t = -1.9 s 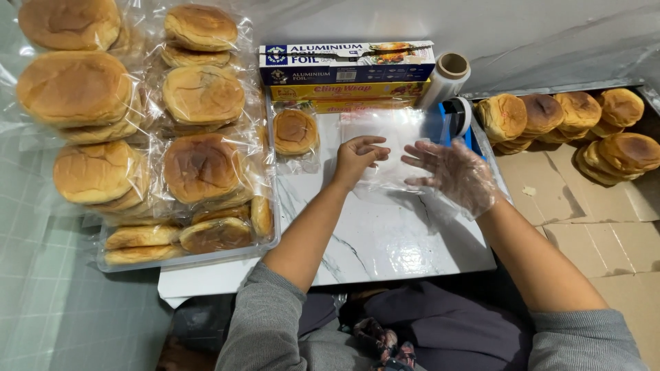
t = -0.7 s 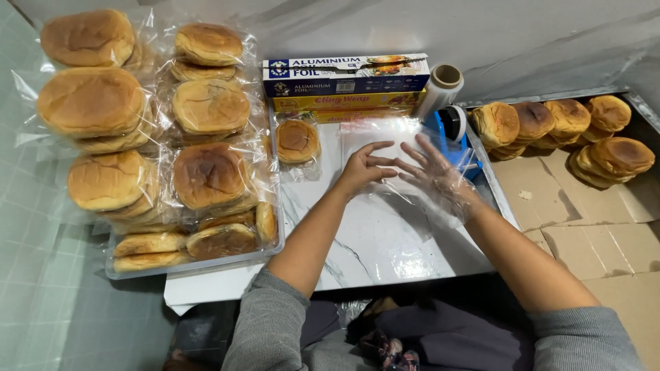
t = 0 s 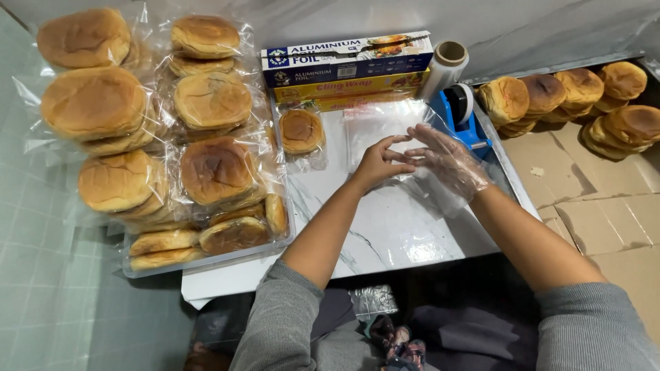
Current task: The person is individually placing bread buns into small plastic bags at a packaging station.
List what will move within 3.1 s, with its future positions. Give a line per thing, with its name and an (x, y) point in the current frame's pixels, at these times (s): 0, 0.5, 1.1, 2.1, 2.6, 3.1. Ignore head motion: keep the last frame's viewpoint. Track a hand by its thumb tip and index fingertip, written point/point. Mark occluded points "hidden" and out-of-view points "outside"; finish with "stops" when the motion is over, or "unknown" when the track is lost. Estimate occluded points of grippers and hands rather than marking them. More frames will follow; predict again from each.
clear plastic bag: (428, 167) (422, 138) (397, 115) (394, 114) (393, 127) (400, 144)
left hand: (417, 173)/(412, 138) (403, 151)/(393, 123) (351, 122)/(370, 112) (337, 119)/(375, 105) (347, 123)/(386, 108) (383, 126)/(392, 121)
right hand: (424, 157)/(417, 125) (436, 128)/(441, 75) (390, 125)/(370, 109) (419, 126)/(378, 99) (406, 129)/(373, 114) (390, 141)/(372, 135)

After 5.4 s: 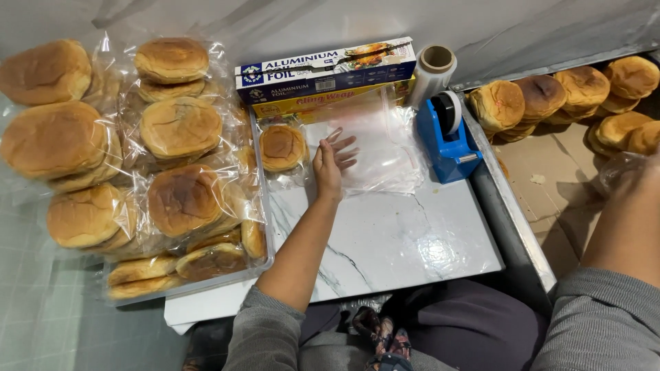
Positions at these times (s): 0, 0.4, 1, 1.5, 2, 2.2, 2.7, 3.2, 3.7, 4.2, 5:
clear plastic bag: (366, 134) (366, 135) (366, 133) (375, 145) (396, 154) (396, 159) (391, 161) (379, 138) (369, 121) (392, 131) (386, 158)
round bun with dark brown top: hidden (655, 113) (461, 91) (408, 146) (393, 151) (389, 158) (382, 162) (369, 145) (356, 136) (383, 146) (383, 165)
left hand: (319, 139)/(339, 128) (319, 138)/(341, 129) (325, 136)/(344, 128) (338, 134)/(357, 131) (370, 147)/(373, 138) (369, 147)/(378, 147) (366, 140)/(379, 149) (366, 146)/(357, 138) (354, 137)/(348, 124) (365, 145)/(364, 130) (353, 135)/(366, 134)

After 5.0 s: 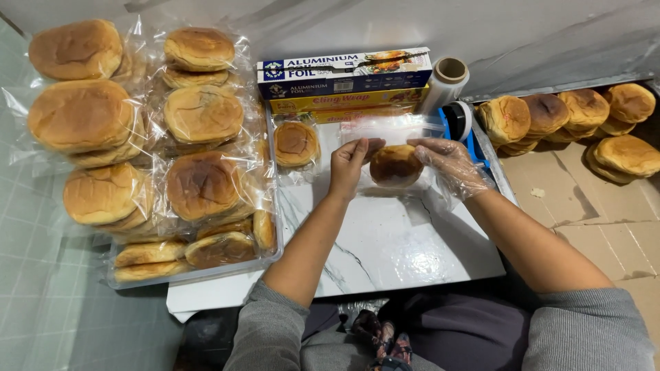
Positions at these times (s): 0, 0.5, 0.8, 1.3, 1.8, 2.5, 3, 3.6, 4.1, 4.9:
clear plastic bag: (396, 161) (395, 162) (395, 158) (397, 143) (393, 154) (393, 158) (393, 157) (392, 156) (392, 150) (389, 160)
round bun with dark brown top: (396, 166) (395, 167) (396, 161) (397, 143) (393, 153) (392, 156) (394, 154) (393, 152) (395, 147) (389, 158)
left hand: (366, 136)/(378, 137) (361, 133)/(375, 135) (365, 132)/(377, 137) (360, 132)/(370, 133) (368, 139)/(369, 149) (364, 143)/(365, 156) (365, 159)/(361, 150) (363, 159)/(362, 151) (360, 144)/(358, 137) (391, 170)/(383, 141)
right hand: (414, 148)/(410, 141) (428, 142)/(423, 147) (433, 137)/(436, 144) (429, 136)/(434, 139) (419, 144)/(422, 151) (423, 152)/(422, 156) (434, 167)/(428, 163) (395, 176)/(385, 161) (400, 166)/(395, 145) (395, 160)/(397, 145)

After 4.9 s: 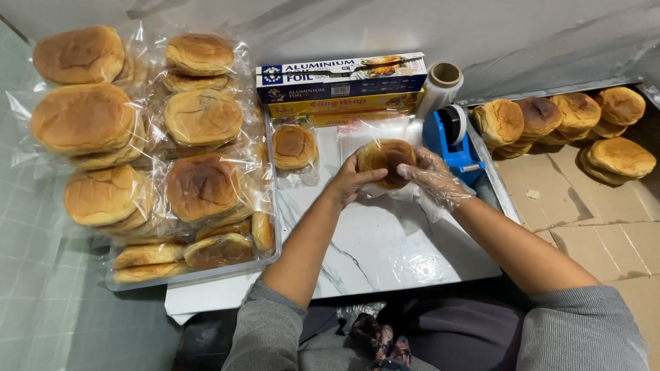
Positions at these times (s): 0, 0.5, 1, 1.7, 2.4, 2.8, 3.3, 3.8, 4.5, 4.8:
clear plastic bag: (387, 165) (395, 175) (395, 169) (382, 158) (358, 137) (365, 142) (373, 139) (218, 174) (84, 197) (86, 196)
round bun with dark brown top: (387, 163) (394, 174) (392, 170) (382, 158) (358, 141) (365, 146) (373, 142) (216, 173) (83, 194) (87, 195)
left hand: (388, 175)/(380, 146) (396, 185)/(392, 154) (390, 177)/(385, 150) (384, 160)/(371, 138) (356, 140)/(337, 128) (365, 144)/(344, 133) (368, 135)/(362, 135) (169, 202)/(189, 171) (70, 210)/outside (68, 205)/outside
right hand: (392, 165)/(394, 150) (414, 146)/(415, 140) (422, 136)/(415, 135) (393, 179)/(401, 144) (396, 182)/(397, 163) (395, 182)/(394, 173) (397, 184)/(398, 179) (395, 185)/(395, 178) stops

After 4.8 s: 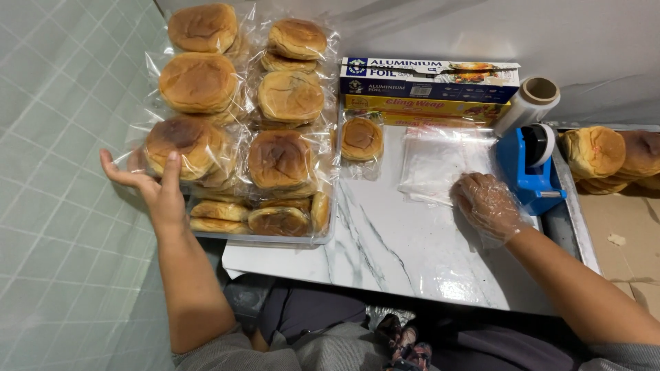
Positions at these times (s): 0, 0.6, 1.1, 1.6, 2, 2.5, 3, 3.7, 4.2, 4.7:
clear plastic bag: (184, 148) (195, 140) stops
round bun with dark brown top: (185, 147) (196, 139) stops
clear plastic bag: (443, 165) (443, 165) (443, 165) (443, 165) (443, 165) (443, 165) (451, 161) (469, 159) (473, 159) (472, 166)
left hand: (173, 152)/(105, 152) (178, 141)/(177, 118) (195, 156)/(145, 130) (228, 193)/(174, 178) (474, 186)/(488, 173) (459, 178)/(461, 157) (451, 163)/(459, 153) (458, 154)/(414, 122) (466, 167)/(464, 155) (459, 164)/(452, 161)
right hand: (459, 195)/(459, 187) (457, 198)/(460, 191) (458, 196)/(460, 189) (460, 194)/(457, 191) (480, 189)/(477, 187) (476, 195)/(486, 193) (477, 194)/(486, 190) (517, 151)/(510, 150) (505, 158)/(508, 158) (504, 162)/(494, 159)

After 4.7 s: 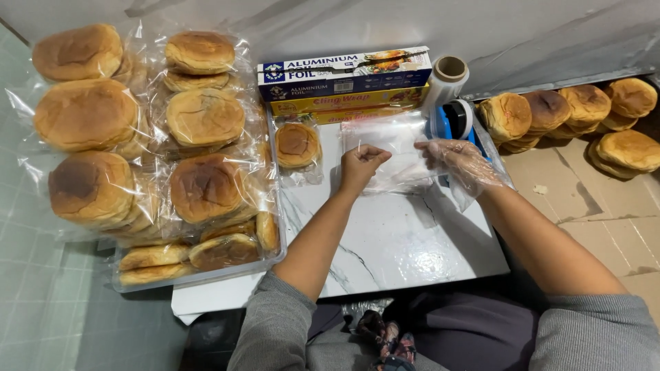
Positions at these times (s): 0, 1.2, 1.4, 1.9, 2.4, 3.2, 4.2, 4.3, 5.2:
clear plastic bag: (400, 155) (412, 154) (417, 160) (421, 165) (422, 172) (409, 179) (402, 171) (402, 170) (387, 145)
left hand: (391, 154)/(384, 152) (395, 161)/(382, 126) (402, 174)/(392, 133) (406, 183)/(400, 143) (409, 192)/(407, 153) (386, 148)/(406, 147) (379, 147)/(381, 124) (386, 152)/(390, 130) (344, 139)/(350, 122)
right hand: (428, 146)/(419, 144) (441, 165)/(424, 115) (430, 177)/(409, 131) (424, 175)/(420, 116) (424, 170)/(415, 125) (395, 176)/(381, 154) (398, 169)/(388, 137) (394, 174)/(384, 138) (593, 113)/(623, 96)

